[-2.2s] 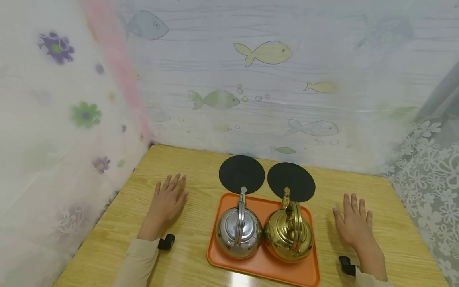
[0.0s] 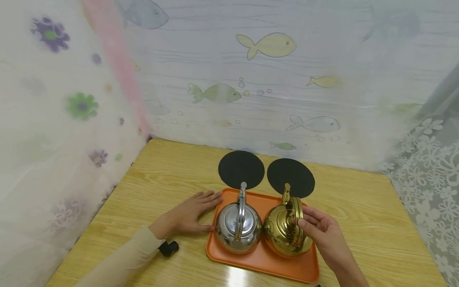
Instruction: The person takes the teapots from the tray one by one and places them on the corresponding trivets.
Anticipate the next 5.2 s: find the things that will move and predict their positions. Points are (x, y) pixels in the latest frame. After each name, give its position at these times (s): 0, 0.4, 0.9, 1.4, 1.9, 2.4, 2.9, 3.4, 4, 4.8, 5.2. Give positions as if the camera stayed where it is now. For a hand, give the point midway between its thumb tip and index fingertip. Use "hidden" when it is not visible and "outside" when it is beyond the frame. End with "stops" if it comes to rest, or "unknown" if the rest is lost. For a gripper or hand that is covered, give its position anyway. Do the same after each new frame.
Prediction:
gold teapot: (288, 229) (288, 229) (287, 229) (287, 229) (287, 229) (289, 229) (290, 225) (289, 216) (287, 204) (294, 202) (294, 196)
right hand: (296, 214) (296, 213) (297, 212) (296, 212) (296, 213) (299, 212) (301, 208) (303, 200) (301, 191) (307, 183) (307, 177)

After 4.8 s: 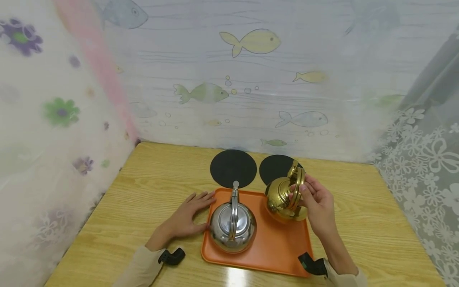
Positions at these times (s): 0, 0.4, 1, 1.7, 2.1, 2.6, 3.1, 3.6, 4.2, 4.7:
gold teapot: (286, 198) (287, 192) (288, 181) (288, 171) stops
right hand: (299, 178) (298, 173) (300, 162) (298, 152) (298, 150) (297, 149) (293, 147) (293, 148) (298, 157) (286, 183)

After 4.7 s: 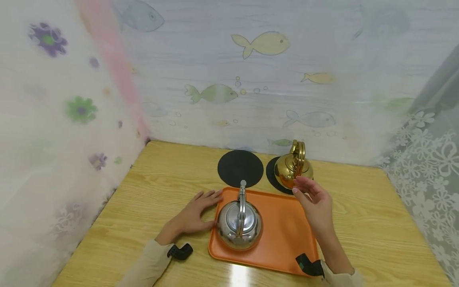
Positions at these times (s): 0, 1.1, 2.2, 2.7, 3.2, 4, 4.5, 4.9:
silver teapot: (240, 223) (240, 223) (237, 224) (237, 224) (237, 223) (237, 222) (240, 216) (242, 209)
right hand: (293, 183) (253, 206) (237, 207) (236, 207) (234, 207) (235, 207) (243, 201) (246, 195)

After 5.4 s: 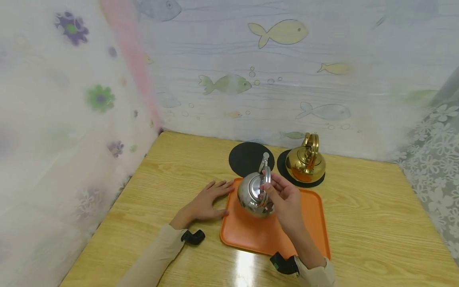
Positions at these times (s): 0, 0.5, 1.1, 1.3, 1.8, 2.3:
silver teapot: (257, 194) (258, 182) (259, 165) (259, 162) (257, 159) (252, 156)
right hand: (262, 179) (263, 166) (265, 148) (264, 145) (261, 139) (256, 136)

